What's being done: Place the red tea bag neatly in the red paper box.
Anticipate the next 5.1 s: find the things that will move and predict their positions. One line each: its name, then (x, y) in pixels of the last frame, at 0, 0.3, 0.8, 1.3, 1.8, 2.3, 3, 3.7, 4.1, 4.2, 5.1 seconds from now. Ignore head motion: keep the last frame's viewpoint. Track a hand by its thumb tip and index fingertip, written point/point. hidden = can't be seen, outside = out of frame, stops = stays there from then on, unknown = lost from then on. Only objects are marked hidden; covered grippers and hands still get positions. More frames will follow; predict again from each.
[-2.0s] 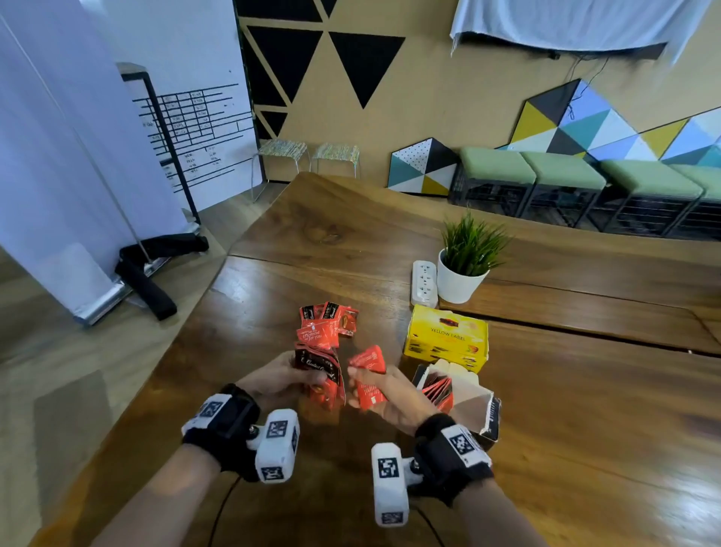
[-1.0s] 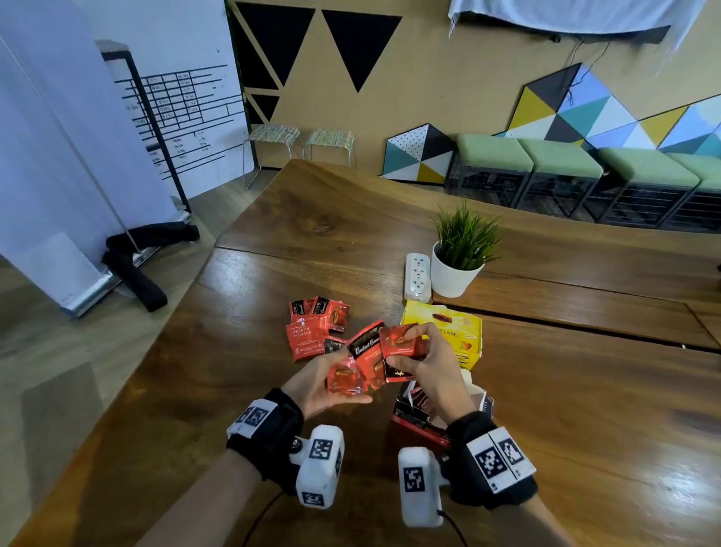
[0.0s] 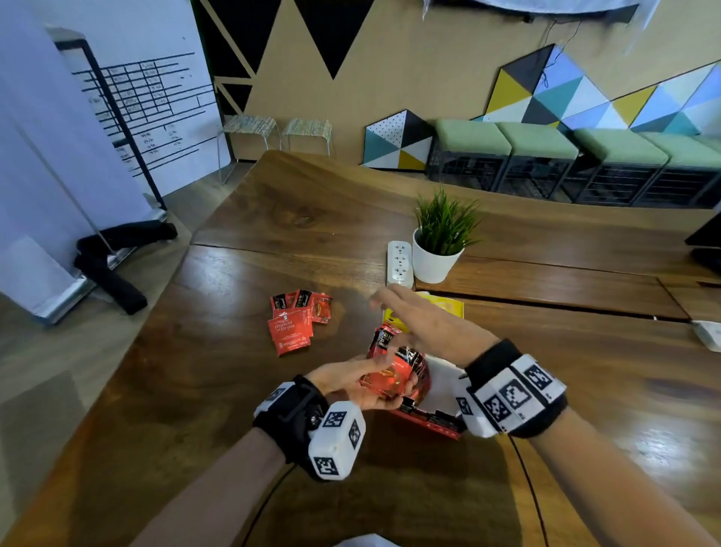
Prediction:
bunch of red tea bags: (393, 365) (398, 353) (424, 368) (416, 377) hidden hidden hidden hidden hidden hidden hidden
bunch of red tea bags: (296, 319) (296, 319) (296, 319) (296, 319) (296, 319) (296, 319) (288, 328) (331, 303) (330, 312) (333, 317) (349, 344)
red and black paper box: (431, 400) (431, 400) (431, 400) (430, 394) (413, 388) (417, 377) stops
left hand: (403, 352)/(418, 367) (409, 377)/(409, 368) (442, 385)/(414, 304) (404, 402)/(398, 327) (390, 400)/(380, 321) (285, 326)/(262, 296) (277, 345)/(271, 328) (325, 317)/(319, 297) (302, 288)/(342, 299) (317, 297)/(345, 301) (369, 333)/(373, 323)
right hand: (386, 346)/(369, 308) (395, 372)/(380, 310) (438, 348)/(421, 341) (448, 389)/(422, 375) (417, 396)/(392, 387) (342, 306)/(328, 292) (297, 321)/(302, 302) (333, 301)/(345, 280) (321, 325)/(340, 303) (326, 321)/(345, 302) (344, 383)/(341, 289)

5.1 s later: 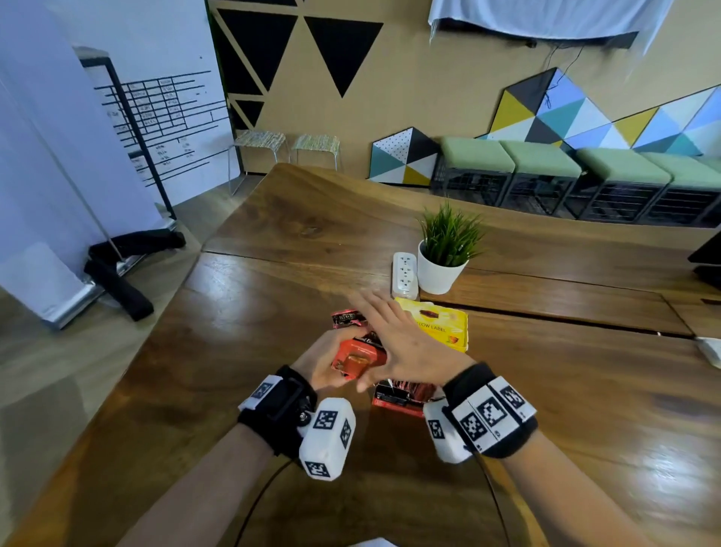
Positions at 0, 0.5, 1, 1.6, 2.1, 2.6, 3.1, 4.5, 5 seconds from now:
bunch of red tea bags: (356, 347) (370, 372) (379, 395) (420, 319) (437, 355) (432, 380) (423, 388) hidden hidden
red and black paper box: (422, 385) (422, 385) (422, 385) (422, 385) (422, 385) (420, 388) (420, 388) (419, 386) (417, 401)
left hand: (375, 338)/(380, 329) (393, 372)/(391, 383) (413, 373)/(410, 370) (431, 352)/(439, 334) (406, 375)/(390, 290) (392, 401)/(404, 344) (394, 403)/(393, 322) (382, 403)/(380, 337) (378, 420)/(392, 365)
right hand: (351, 387)/(349, 295) (371, 410)/(350, 306) (385, 422)/(353, 322) (428, 331)/(412, 286) (446, 347)/(433, 330) (433, 361)/(406, 353) (428, 372)/(406, 370) (478, 346)/(462, 337) (444, 358)/(443, 379)

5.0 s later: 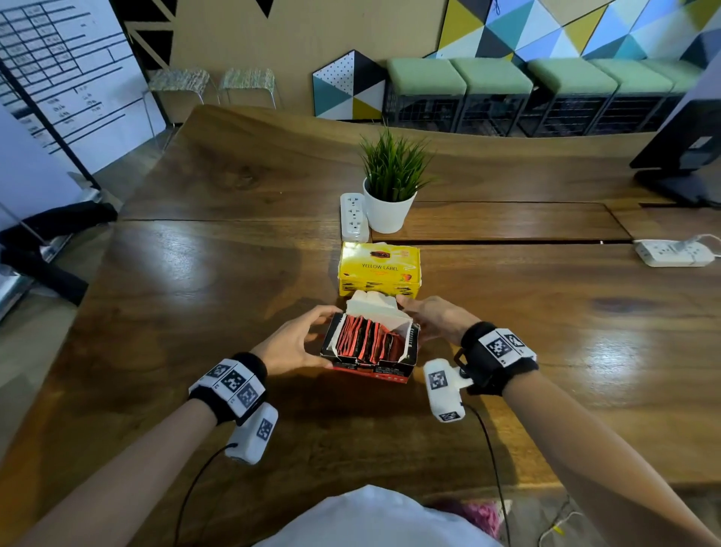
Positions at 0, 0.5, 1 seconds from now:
right hand: (396, 297)/(399, 318) (393, 318)/(380, 304) (382, 339)/(371, 305)

